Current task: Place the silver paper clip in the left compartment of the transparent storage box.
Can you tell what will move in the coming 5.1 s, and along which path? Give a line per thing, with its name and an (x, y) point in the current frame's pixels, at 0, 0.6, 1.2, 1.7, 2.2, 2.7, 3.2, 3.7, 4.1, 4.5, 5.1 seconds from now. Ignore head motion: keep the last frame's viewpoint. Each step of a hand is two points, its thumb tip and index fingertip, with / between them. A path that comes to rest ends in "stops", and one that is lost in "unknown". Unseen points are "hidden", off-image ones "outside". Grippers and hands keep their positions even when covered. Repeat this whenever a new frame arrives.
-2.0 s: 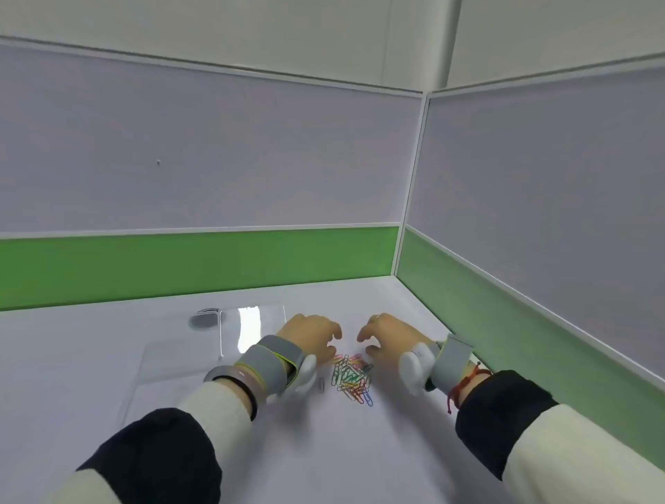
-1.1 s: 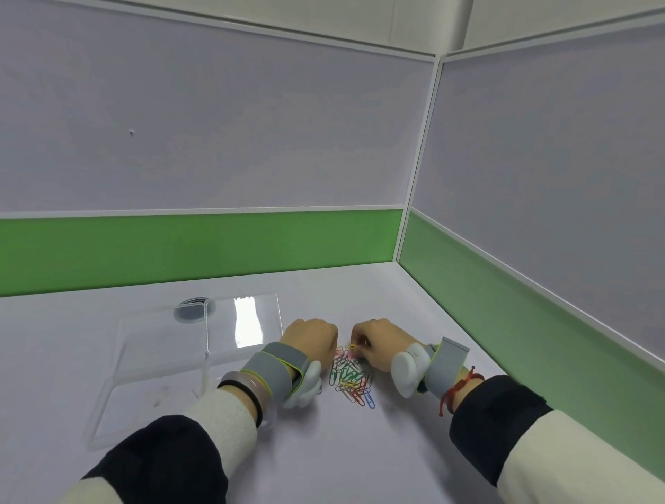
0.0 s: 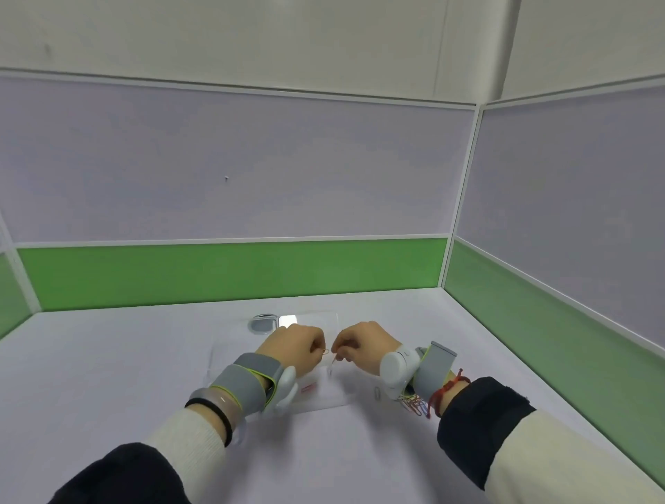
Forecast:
left hand: (316, 343)/(321, 347) (349, 345)/(350, 340) (374, 373)/(366, 367) (375, 379)/(368, 383) (373, 359)/(374, 355) (392, 369)/(388, 364) (383, 368)/(384, 368) (389, 357)/(396, 361) (381, 359)/(383, 364) (381, 361)/(384, 365) (383, 374)/(378, 372)
right hand: (344, 346)/(334, 351) (393, 341)/(380, 339) (414, 360)/(394, 358) (405, 370)/(390, 372) (411, 359)/(401, 361) (417, 366)/(410, 369) (426, 365)/(417, 370) (429, 360)/(420, 364) (409, 350)/(398, 350) (412, 349)/(398, 350) (420, 359)/(406, 360)

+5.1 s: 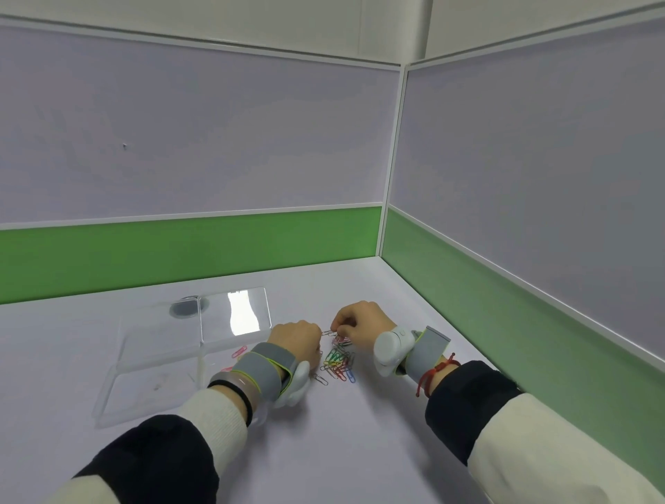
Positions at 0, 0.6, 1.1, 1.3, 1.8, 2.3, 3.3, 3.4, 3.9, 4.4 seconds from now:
small bunch of silver paper clips: hidden hidden hidden (318, 330) (217, 337) (198, 351) (157, 382) stops
left hand: (313, 344)/(309, 343) (313, 365)/(321, 365) (310, 363)/(317, 365) (297, 337)/(305, 345) (167, 336)/(194, 334) (133, 333)/(158, 326) (286, 333)/(301, 323) (298, 334)/(310, 324) (320, 350)/(332, 342) (317, 350)/(317, 351)
right hand: (347, 326)/(334, 328) (346, 326)/(332, 330) (343, 326)/(331, 330) (329, 322)/(317, 326) (215, 324)/(208, 332) (164, 338)/(173, 342) (318, 320)/(310, 314) (331, 323)/(321, 317) (352, 342)/(338, 343) (339, 343)/(340, 344)

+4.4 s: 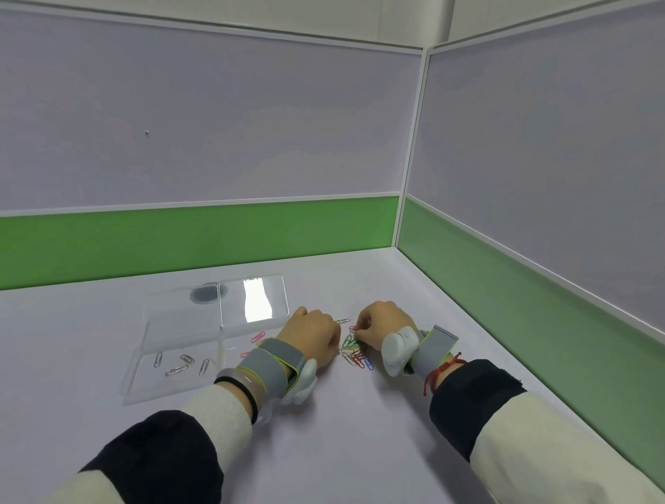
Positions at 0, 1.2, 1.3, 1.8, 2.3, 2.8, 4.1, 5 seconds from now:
bunch of silver paper clips: hidden hidden hidden hidden hidden hidden (239, 316) (178, 336)
left hand: (336, 337)/(335, 338) (337, 333)/(339, 334) (336, 333)/(337, 332) (332, 335)/(336, 341) (343, 348)/(351, 337) (340, 341)/(342, 345) (231, 318)/(239, 326) (149, 342)/(185, 333)
right hand: (356, 331)/(358, 332) (347, 321)/(338, 318) (348, 324)/(340, 320) (355, 310)/(357, 316) (362, 309)/(364, 314) (366, 311)/(367, 316) (251, 313)/(247, 324) (201, 323)/(181, 327)

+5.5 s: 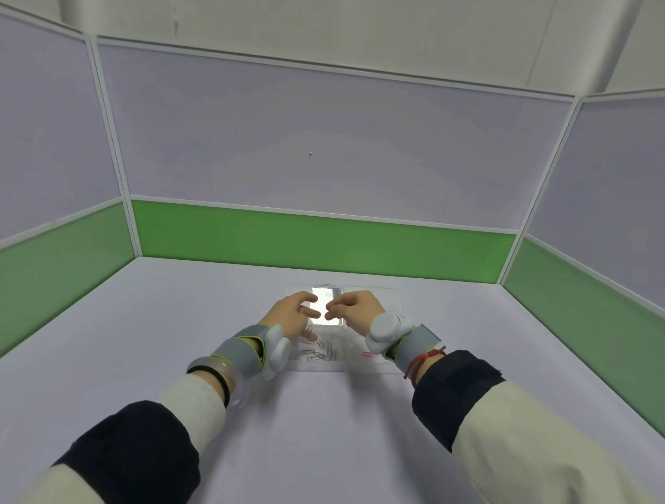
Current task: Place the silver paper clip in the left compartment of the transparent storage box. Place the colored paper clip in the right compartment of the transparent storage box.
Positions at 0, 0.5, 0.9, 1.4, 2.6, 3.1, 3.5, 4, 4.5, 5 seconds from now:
bunch of colored paper clips: (469, 377) (469, 377) (469, 377) (469, 377) (473, 368) (489, 358) (484, 353) (470, 348) (434, 332) (396, 326)
left hand: (292, 319)/(315, 300) (310, 317)/(329, 310) (366, 330)/(376, 322) (444, 346)/(452, 337) (444, 355)/(447, 354) (442, 344)/(449, 347) (448, 341)/(457, 348) (429, 336)/(446, 340) (416, 335)/(434, 334) (380, 330)/(393, 323)
right hand: (331, 311)/(323, 311) (359, 307)/(353, 315) (404, 320)/(396, 319) (474, 339)/(463, 333) (481, 360)/(474, 361) (505, 364)/(484, 357) (496, 356)/(480, 356) (477, 349)/(472, 350) (446, 336)/(434, 332) (406, 325)/(394, 323)

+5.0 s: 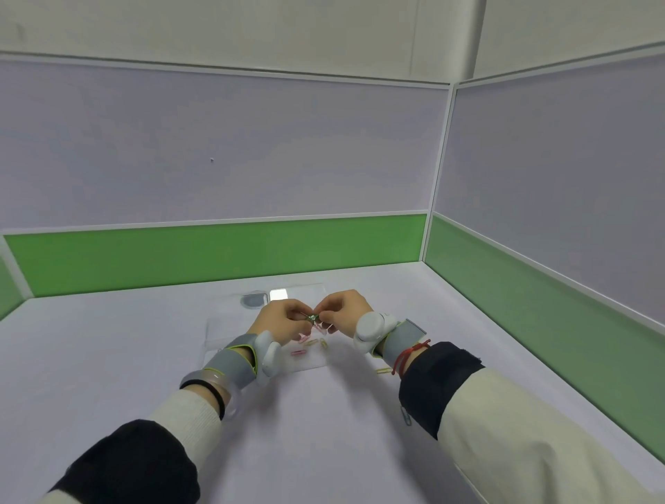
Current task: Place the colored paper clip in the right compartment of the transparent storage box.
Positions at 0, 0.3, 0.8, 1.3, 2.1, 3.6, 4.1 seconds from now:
bunch of colored paper clips: (315, 320) (310, 346) stops
left hand: (303, 327)/(313, 318) (295, 323)/(303, 316) (307, 333)/(314, 319) (347, 352)/(351, 336) (369, 367)/(372, 348) (381, 350)/(374, 343) (378, 343)/(371, 337)
right hand: (328, 317)/(317, 317) (314, 316)/(305, 316) (344, 314)/(330, 311) (370, 348)/(363, 336) (390, 363)/(391, 335) (396, 344)/(384, 342) (394, 338)/(390, 339)

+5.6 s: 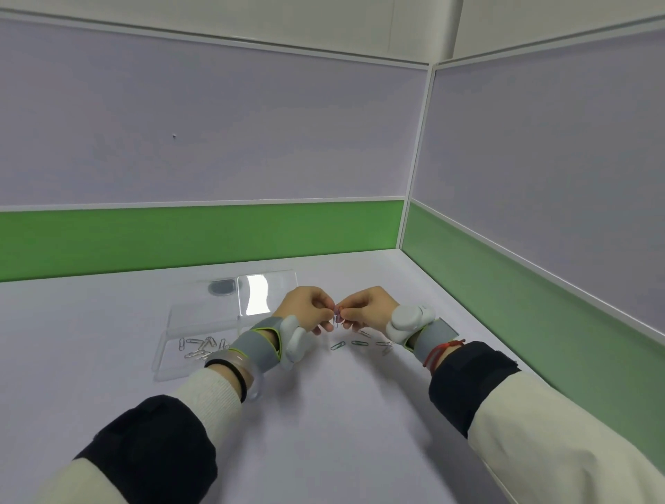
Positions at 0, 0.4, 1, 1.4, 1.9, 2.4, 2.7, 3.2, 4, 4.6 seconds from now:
blue paper clip: (338, 316) (311, 386) (311, 386) hidden hidden hidden hidden hidden hidden hidden
left hand: (324, 312)/(332, 311) (277, 312)/(287, 309) (295, 326)/(306, 321) (315, 376)/(316, 372) (322, 368)/(321, 364) (345, 341)/(348, 339) (344, 339)/(342, 332) (340, 338)/(337, 339) (340, 344)/(338, 344) (340, 329)/(340, 330)
right hand: (345, 314)/(335, 315) (297, 310)/(289, 312) (332, 318)/(322, 319) (341, 341)/(336, 345) (346, 343)/(346, 342) (370, 340)/(364, 343) (365, 347)/(365, 344) (357, 349)/(362, 345) (358, 342)/(353, 350) (371, 315)/(362, 319)

